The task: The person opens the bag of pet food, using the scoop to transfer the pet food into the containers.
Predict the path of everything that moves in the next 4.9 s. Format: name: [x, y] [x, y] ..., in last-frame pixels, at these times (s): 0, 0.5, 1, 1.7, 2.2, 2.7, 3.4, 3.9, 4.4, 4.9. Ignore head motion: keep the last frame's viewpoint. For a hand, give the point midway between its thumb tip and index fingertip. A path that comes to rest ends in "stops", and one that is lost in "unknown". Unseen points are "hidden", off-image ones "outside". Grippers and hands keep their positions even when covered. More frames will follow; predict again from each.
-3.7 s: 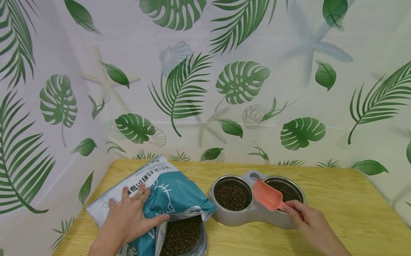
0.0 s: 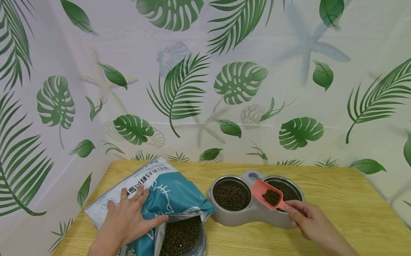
pink plastic scoop: [269, 196] [291, 195] [297, 194] [275, 196] [222, 234] [201, 248] hidden hidden [189, 242] [212, 221]
right hand: [282, 199] [297, 196] [303, 196] [288, 201] [244, 234] [219, 243] unknown

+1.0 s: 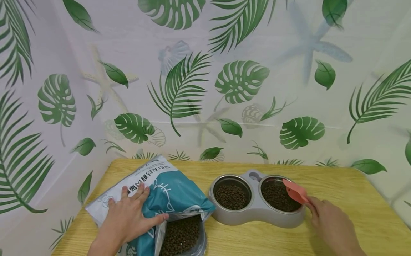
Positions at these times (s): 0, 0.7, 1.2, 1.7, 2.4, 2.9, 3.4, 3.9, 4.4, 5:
pink plastic scoop: [297, 193] [276, 196] [222, 232] [201, 246] hidden hidden [190, 240] [213, 219] [272, 196] [288, 193]
right hand: [304, 195] [288, 201] [245, 233] [219, 242] unknown

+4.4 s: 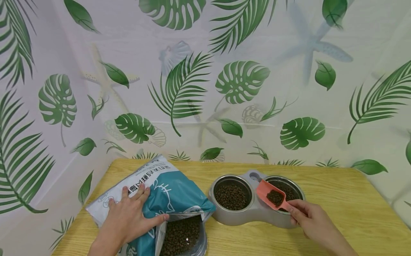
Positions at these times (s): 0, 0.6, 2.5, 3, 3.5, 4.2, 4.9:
pink plastic scoop: [273, 196] [288, 193] [336, 216] stops
teal and white pet food bag: [153, 206] [153, 206] [153, 206] [150, 205] [142, 194] [131, 180] [133, 185]
right hand: [285, 199] [295, 198] [285, 212] [215, 202] unknown

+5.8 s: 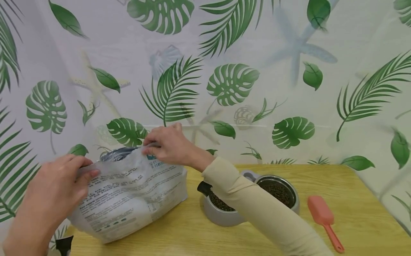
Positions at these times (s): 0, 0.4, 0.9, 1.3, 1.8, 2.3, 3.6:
left hand: [113, 168] [116, 166] [122, 168] [127, 167] [130, 166] [125, 166] unknown
right hand: [153, 151] [150, 152] [146, 154] [146, 159] [143, 159] [137, 163] [191, 164]

